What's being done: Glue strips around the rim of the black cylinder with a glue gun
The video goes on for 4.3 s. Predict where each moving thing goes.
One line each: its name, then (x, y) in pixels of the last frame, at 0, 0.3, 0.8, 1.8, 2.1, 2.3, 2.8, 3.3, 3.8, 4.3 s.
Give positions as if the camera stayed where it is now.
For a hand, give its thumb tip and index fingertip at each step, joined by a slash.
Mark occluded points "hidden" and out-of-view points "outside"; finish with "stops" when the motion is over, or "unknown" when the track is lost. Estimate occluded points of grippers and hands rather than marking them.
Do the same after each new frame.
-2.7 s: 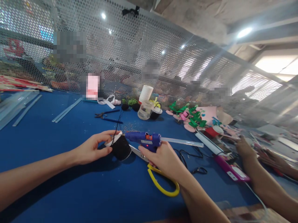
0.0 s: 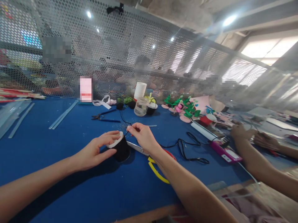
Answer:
black cylinder with white rim: (120, 147) (122, 148) (121, 148) (124, 149) (123, 147) (121, 148) (122, 146) (120, 146) (121, 148) (125, 153)
black yarn strand: (128, 130) (127, 127) (129, 128) (128, 127) (127, 126) (125, 128) (125, 127) (123, 128) (122, 128) (112, 129)
left hand: (115, 150)/(115, 152) (116, 149)/(116, 153) (118, 146)/(119, 147) (118, 153)/(120, 154) (116, 151)/(120, 150) (118, 151)/(119, 147) (118, 145)/(119, 146) (117, 144)/(116, 148) (117, 144)/(113, 149) (119, 149)/(113, 154)
right hand: (127, 126)/(128, 132) (126, 128)/(127, 134) (129, 126)/(129, 132) (125, 129)/(126, 133) (125, 129)/(126, 132) (123, 131)/(123, 133) (124, 133)/(125, 136) (123, 135)/(124, 140) (122, 136)/(123, 139) (117, 127)/(114, 130)

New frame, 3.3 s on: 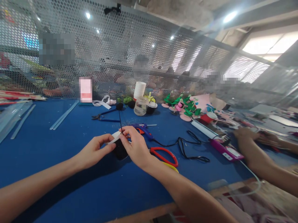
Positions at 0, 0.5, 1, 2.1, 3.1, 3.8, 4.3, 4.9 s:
black cylinder with white rim: (120, 146) (120, 147) (124, 152) (118, 142) stops
blue hot glue gun: (143, 129) (143, 129) (143, 129) (143, 129) (138, 137) stops
black yarn strand: (122, 128) (121, 127) (111, 129) stops
left hand: (116, 144)/(116, 148) (116, 144)/(113, 149) (118, 149)/(113, 153) (113, 140)/(108, 145) stops
right hand: (122, 135)/(123, 139) (121, 135)/(122, 138) (116, 127)/(113, 129) (137, 137)/(137, 140) (136, 143)/(135, 145) (136, 143)/(137, 146) (136, 143)/(136, 147) (137, 145)/(134, 146)

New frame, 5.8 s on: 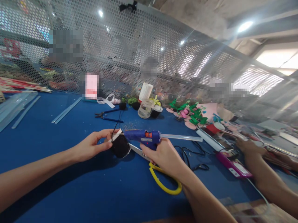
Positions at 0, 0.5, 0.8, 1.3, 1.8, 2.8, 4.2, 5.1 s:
blue hot glue gun: (145, 137) (144, 139) (144, 139) (141, 144) (146, 136) (145, 136) (143, 129) hidden
black yarn strand: (115, 128) (115, 128) (115, 128) (114, 128) (114, 128) (115, 129) (116, 128) (130, 125)
right hand: (141, 145)/(144, 151) (140, 145)/(142, 150) (140, 146)/(141, 149) (138, 151)/(139, 155) (142, 144)/(147, 151) (142, 144)/(148, 152) (143, 128)/(147, 137) (127, 126)/(127, 128)

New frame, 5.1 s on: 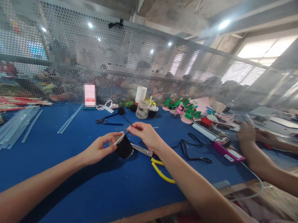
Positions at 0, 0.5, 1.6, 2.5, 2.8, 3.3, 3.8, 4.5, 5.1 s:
black cylinder with white rim: (123, 146) (124, 145) (124, 147) (122, 151) (123, 150) (124, 151) (126, 152) (127, 151) (125, 147)
blue hot glue gun: hidden hidden (146, 131) (146, 131) (146, 131) (146, 131) (146, 131) (142, 130) (149, 122)
black yarn strand: (130, 126) (129, 128) (126, 127) (123, 129) (123, 129) (122, 130) (103, 123) (115, 131) (114, 131)
right hand: (128, 128)/(128, 130) (129, 129)/(130, 133) (124, 131)/(127, 134) (123, 136)/(124, 139) (124, 137)/(125, 140) (121, 138)/(123, 139) (103, 125)/(102, 125) (148, 135)/(147, 131) (147, 130)/(147, 130)

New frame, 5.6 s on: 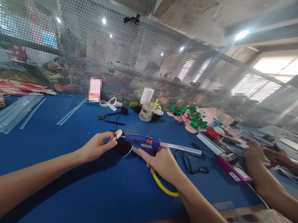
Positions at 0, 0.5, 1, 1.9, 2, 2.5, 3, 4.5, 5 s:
blue hot glue gun: (145, 143) (141, 147) (141, 148) (146, 143) (142, 147) (146, 142) (147, 140) (148, 138) (148, 140)

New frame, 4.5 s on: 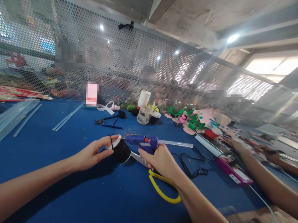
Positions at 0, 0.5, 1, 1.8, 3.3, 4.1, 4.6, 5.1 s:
black cylinder with white rim: (121, 150) (121, 150) (120, 150) (121, 150) (122, 155) (126, 160) stops
blue hot glue gun: (144, 142) (144, 145) (141, 149) (143, 140) hidden hidden (145, 136) (145, 136)
black yarn strand: (112, 134) (111, 135) (111, 135) (111, 134) (123, 128) (131, 133) stops
left hand: (114, 149)/(109, 152) (114, 149)/(108, 153) (114, 149)/(108, 153) (114, 149)/(108, 152) (116, 153)/(111, 157) (118, 155)/(112, 162) (118, 156)/(113, 162) (119, 163)/(116, 163)
right hand: (139, 149)/(141, 156) (140, 152)/(143, 159) (138, 156)/(141, 164) (139, 147)/(142, 153) (124, 137)/(127, 141) (129, 138)/(129, 139) (129, 138)/(131, 144) (131, 137)/(131, 144)

